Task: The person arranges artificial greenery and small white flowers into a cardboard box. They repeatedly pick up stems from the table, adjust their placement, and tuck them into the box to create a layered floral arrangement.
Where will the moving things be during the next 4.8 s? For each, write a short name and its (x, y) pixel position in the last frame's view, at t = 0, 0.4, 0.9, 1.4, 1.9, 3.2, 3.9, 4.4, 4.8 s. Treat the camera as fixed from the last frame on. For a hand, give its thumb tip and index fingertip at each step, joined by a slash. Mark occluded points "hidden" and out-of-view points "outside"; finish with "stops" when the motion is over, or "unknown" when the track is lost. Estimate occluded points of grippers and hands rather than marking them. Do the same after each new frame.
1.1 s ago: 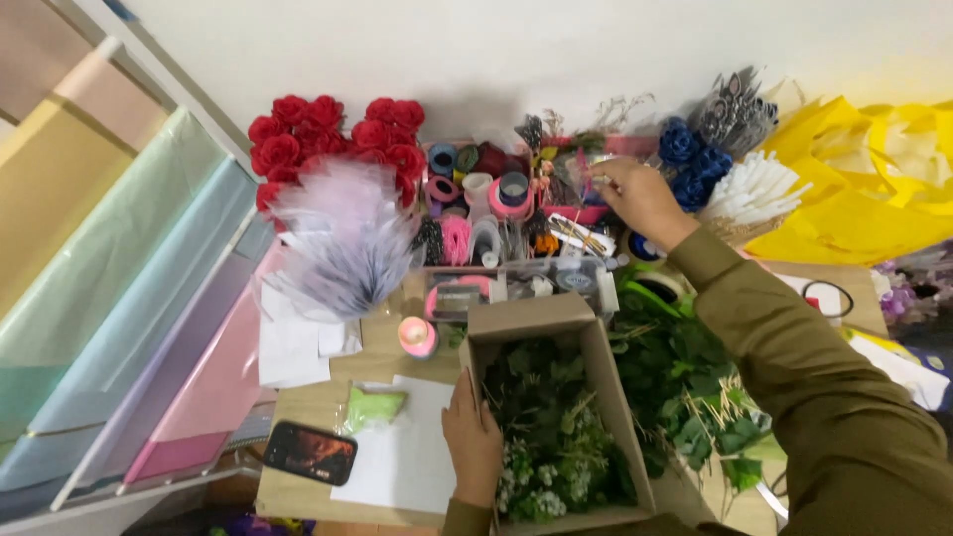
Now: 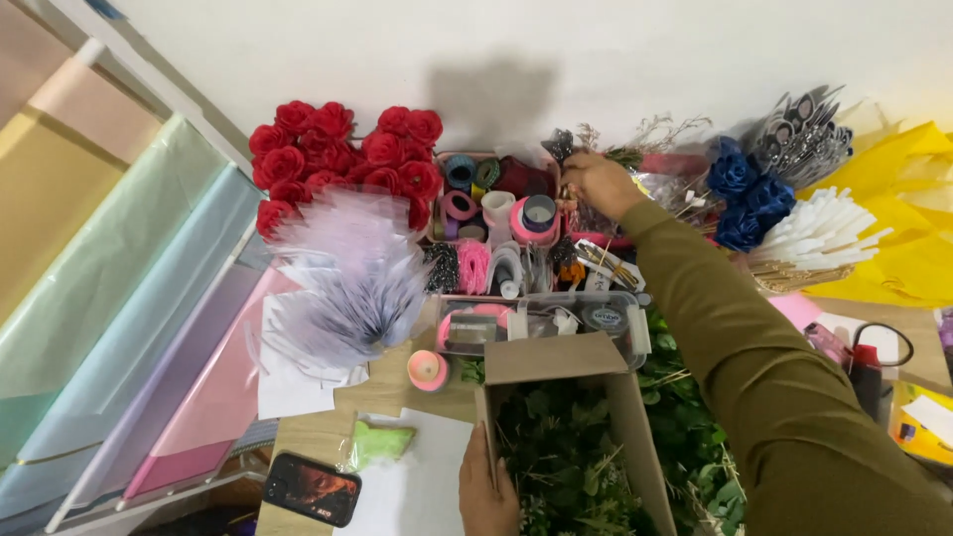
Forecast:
small peach flower sprig: (567, 182) (591, 157) (574, 208) (572, 221) (581, 219) stops
left hand: (499, 462)/(479, 425) (499, 464)/(477, 425) (499, 463)/(479, 424) (497, 464)/(479, 424) (501, 466)/(481, 426) (496, 477)/(483, 443) (496, 482)/(486, 446) stops
right hand: (577, 191)/(558, 184) (606, 161)/(600, 155) (581, 207)/(570, 201) (576, 217)/(568, 217) (619, 228)/(601, 190) (615, 462)/(620, 467) (578, 436)/(587, 442) (581, 424)/(587, 430) (588, 458)/(579, 444)

